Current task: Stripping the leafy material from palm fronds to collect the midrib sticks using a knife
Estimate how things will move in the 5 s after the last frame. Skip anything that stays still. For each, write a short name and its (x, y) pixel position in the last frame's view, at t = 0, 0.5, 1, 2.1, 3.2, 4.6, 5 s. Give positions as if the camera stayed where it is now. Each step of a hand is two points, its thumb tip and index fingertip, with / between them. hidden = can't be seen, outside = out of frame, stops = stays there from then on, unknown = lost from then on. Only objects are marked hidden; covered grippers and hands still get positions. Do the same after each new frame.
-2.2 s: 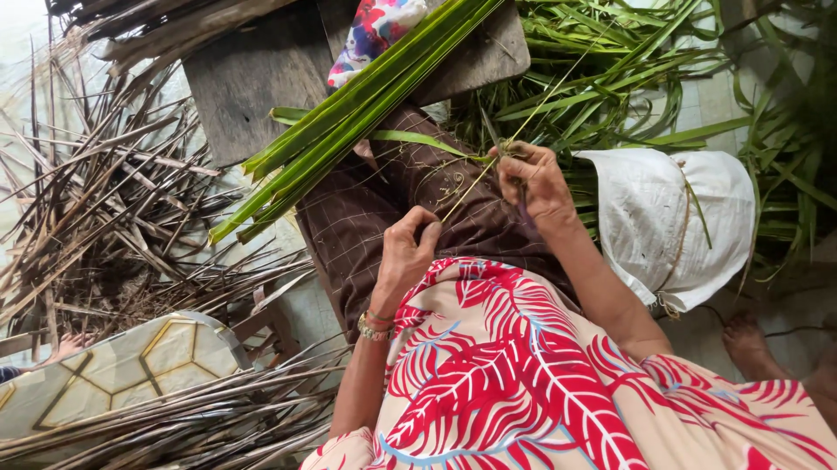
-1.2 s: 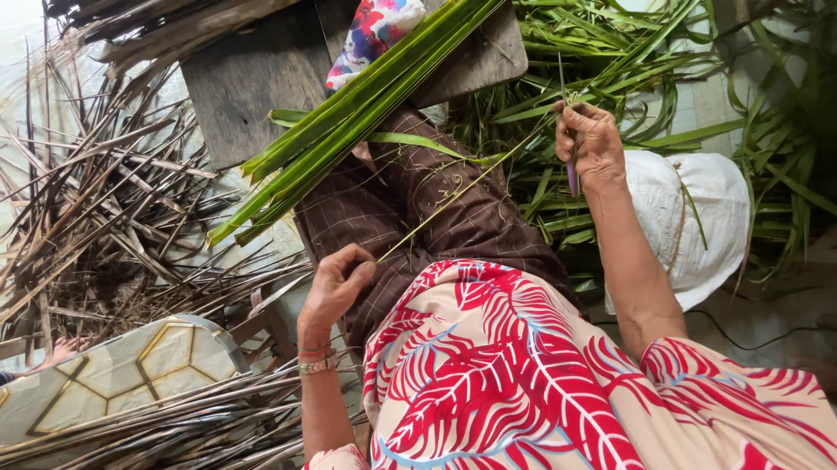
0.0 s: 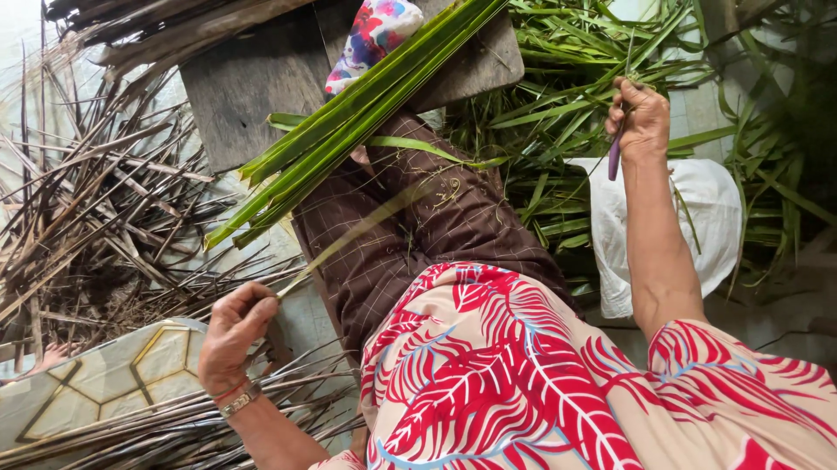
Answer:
purple-handled knife: (623, 111) (619, 124) (545, 154) (498, 186) (495, 188) (540, 148) (495, 185)
thin palm midrib: (373, 219) (237, 125) (383, 157) (410, 231) (406, 250) stops
left hand: (273, 304)/(275, 301) (318, 227)/(319, 219) (451, 152)/(442, 149) (477, 189)/(483, 186) (476, 188)/(480, 181) (466, 191)/(470, 188) (471, 190)/(474, 188)
right hand: (627, 77)/(623, 79) (588, 116)/(597, 113) (538, 154)/(533, 140) (499, 185)/(497, 169) (488, 184)/(488, 171) (527, 145)/(521, 131) (492, 179)/(489, 169)

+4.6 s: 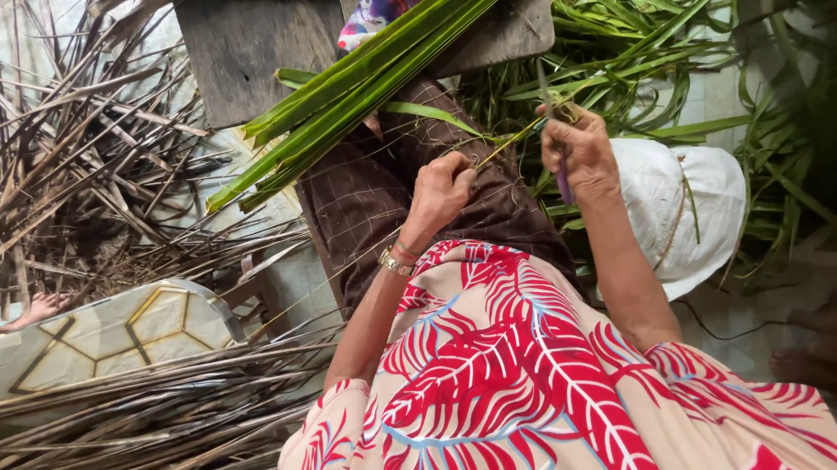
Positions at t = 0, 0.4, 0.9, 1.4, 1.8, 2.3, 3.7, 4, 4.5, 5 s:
purple-handled knife: (555, 134) (504, 169) (559, 133) (562, 136) (635, 98) (596, 149) (563, 161) (560, 164) (561, 167) (557, 174)
thin palm midrib: (403, 228) (409, 229) (404, 234) (412, 230) (416, 213) (409, 164) hidden hidden hidden hidden
bunch of green palm leaflets: (369, 78) (369, 78) (369, 78) (369, 78) (369, 78) (369, 78) (369, 78) (369, 78) (385, 60) (388, 67)
left hand: (474, 173)/(478, 170) (479, 173)/(482, 171) (469, 184)/(474, 187) (463, 188)/(469, 196) (437, 203)/(439, 201) (382, 184)/(379, 180) (275, 222)/(270, 219) (266, 220)/(252, 217) (264, 187)/(261, 163) (256, 190)/(253, 176)
right hand: (541, 129)/(536, 115) (501, 162)/(499, 152) (556, 117)/(548, 107) (553, 116)/(546, 105) (636, 73)/(633, 71) (594, 124)/(595, 122) (556, 138)/(557, 137) (554, 144)/(553, 142) (555, 153)/(562, 152) (549, 157)/(555, 156)

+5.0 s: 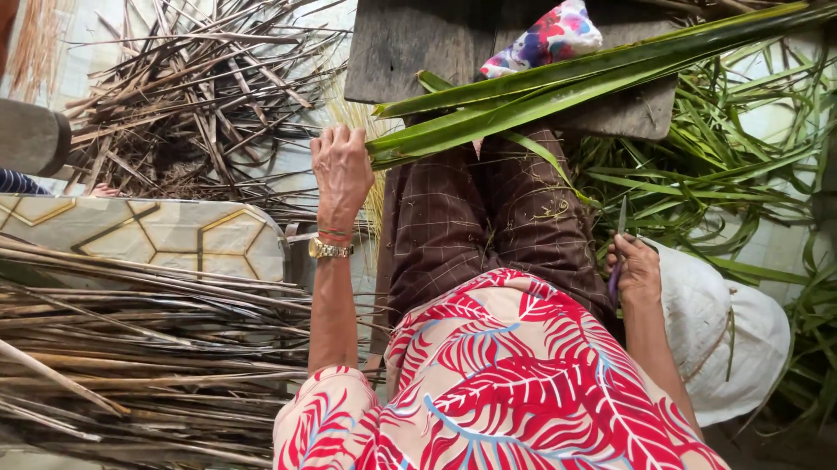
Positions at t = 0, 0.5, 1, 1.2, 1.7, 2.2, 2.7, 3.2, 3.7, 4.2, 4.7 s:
purple-handled knife: (619, 251) (616, 251) (621, 252) (617, 251) (618, 245) (617, 245) (611, 233) (609, 230) (619, 249) stops
green palm leaflet with midrib: hidden hidden hidden hidden (588, 76) (595, 80) (604, 81) (673, 114) (689, 131) (683, 139) (682, 143)
bunch of green palm leaflets: (536, 94) (535, 96) (527, 93) (526, 93) (518, 95) (513, 91) (502, 99) stops
left hand: (358, 152)/(364, 139) (399, 117)/(391, 107) (412, 102)/(413, 98) (413, 94)/(416, 93) (417, 108)/(421, 114) (447, 125)/(437, 105) (465, 137)/(462, 134) (542, 172)/(545, 168) (574, 189)/(577, 187) (574, 192)/(575, 190) (573, 194)/(571, 193)
right hand: (618, 232)/(623, 234) (615, 235)/(619, 235) (621, 238)/(623, 236) (618, 235)/(619, 234) (619, 233)/(620, 231) (619, 232)/(618, 230) (606, 229)/(608, 219) (601, 228)/(602, 221) (603, 231)/(611, 222) (603, 232)/(610, 225) (600, 235)/(601, 231)

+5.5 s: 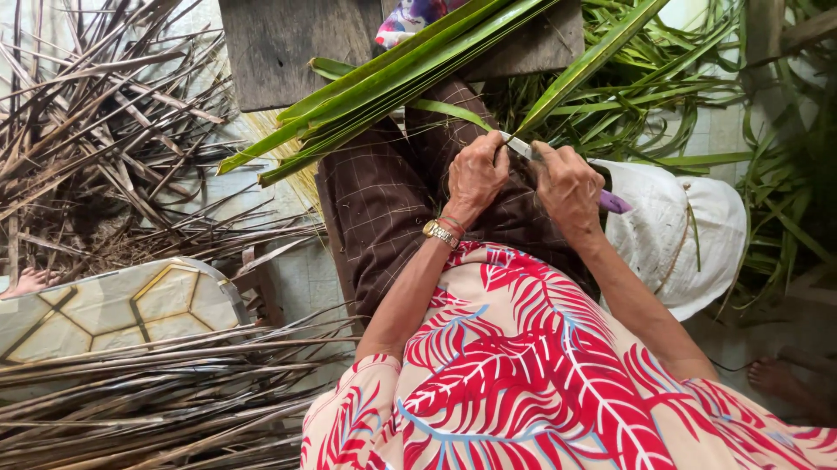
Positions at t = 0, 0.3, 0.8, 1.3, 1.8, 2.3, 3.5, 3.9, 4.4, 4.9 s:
purple-handled knife: (562, 171) (578, 141) (641, 118) (744, 140) (718, 204) (548, 170) (530, 189) (517, 196) (526, 178) (553, 148)
green palm leaflet with midrib: (595, 61) (593, 53) (596, 97) (528, 143) (472, 39) (622, 86) (571, 64) (553, 62) (549, 64) (556, 113)
left hand: (505, 150)/(501, 151) (497, 165)/(495, 164) (426, 213)/(422, 212) (297, 231)/(298, 221) (385, 162)/(387, 154) (528, 160)/(527, 157) (508, 160)/(511, 160) (497, 164)/(498, 164) (497, 177)/(499, 175) (466, 212)/(470, 206)
right hand: (532, 160)/(536, 143) (556, 128)/(559, 112) (625, 95)/(631, 84) (751, 118)/(758, 108) (731, 176)/(727, 167) (550, 140)/(547, 149) (527, 189)/(526, 158) (510, 189)/(509, 163) (515, 154)/(516, 140) (554, 122)/(555, 112)

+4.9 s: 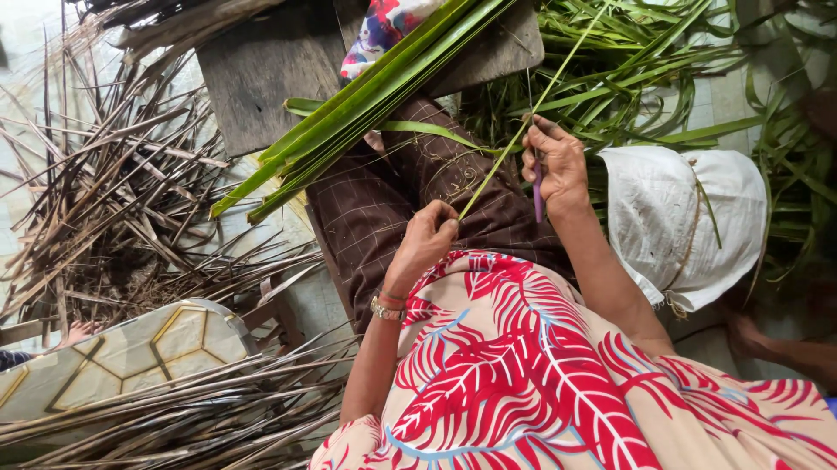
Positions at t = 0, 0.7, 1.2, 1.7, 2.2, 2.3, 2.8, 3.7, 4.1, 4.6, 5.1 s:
purple-handled knife: (535, 150) (528, 152) (518, 168) (549, 144) (595, 128) (617, 121) (555, 147) (571, 163) (518, 178) (497, 187) (490, 183)
green palm leaflet with midrib: (530, 117) (506, 150) (492, 168) (467, 209) (414, 218) (380, 202) (462, 174) (528, 126) (543, 104) (546, 95) (522, 95)
left hand: (456, 224)/(459, 218) (461, 214)/(465, 214) (475, 194)/(481, 192) (440, 246)/(446, 251) (358, 277)/(363, 276) (340, 272)/(343, 271) (474, 164)/(476, 158) (456, 199)/(460, 194) (476, 180)/(480, 178) stops
right hand: (531, 125)/(531, 115) (524, 131)/(525, 121) (514, 145)/(514, 135) (551, 120)/(547, 115) (609, 99)/(601, 96) (623, 98)/(625, 93) (552, 155)/(553, 121) (557, 124)/(559, 110) (507, 167)/(505, 148) (486, 184)/(487, 166) (481, 175)/(483, 166)

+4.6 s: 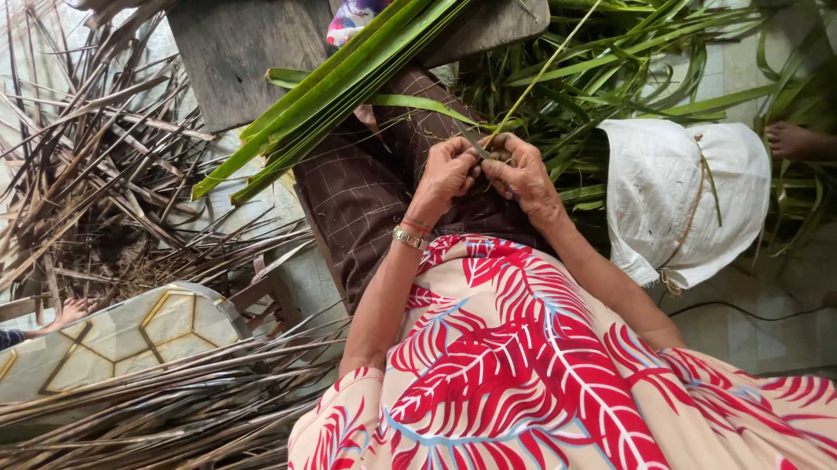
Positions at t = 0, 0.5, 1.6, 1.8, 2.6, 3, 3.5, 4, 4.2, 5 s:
purple-handled knife: (494, 164) (487, 161) (493, 147) (492, 149) (491, 167) (516, 153) (558, 125) (528, 146) (542, 142) (572, 133)
green palm leaflet with midrib: (547, 65) (521, 66) (497, 116) (473, 154) (496, 140) (495, 141) (510, 150) (488, 167) (481, 181) (440, 200)
left hand: (477, 151)/(481, 155) (472, 152)/(477, 153) (434, 223)/(439, 225) (461, 181)/(464, 181) (468, 177)/(472, 174) (463, 190)/(470, 196) (440, 222)/(445, 226) (482, 173)/(486, 173) (473, 191)/(476, 191) (403, 232)/(408, 240)
right hand: (482, 161)/(484, 143) (478, 152)/(480, 143) (485, 137)/(490, 132) (482, 139)/(487, 133) (483, 169)/(488, 156) (500, 141)/(503, 132) (555, 101)/(554, 100) (523, 133)/(527, 126) (541, 121)/(540, 116) (577, 106)/(571, 101)

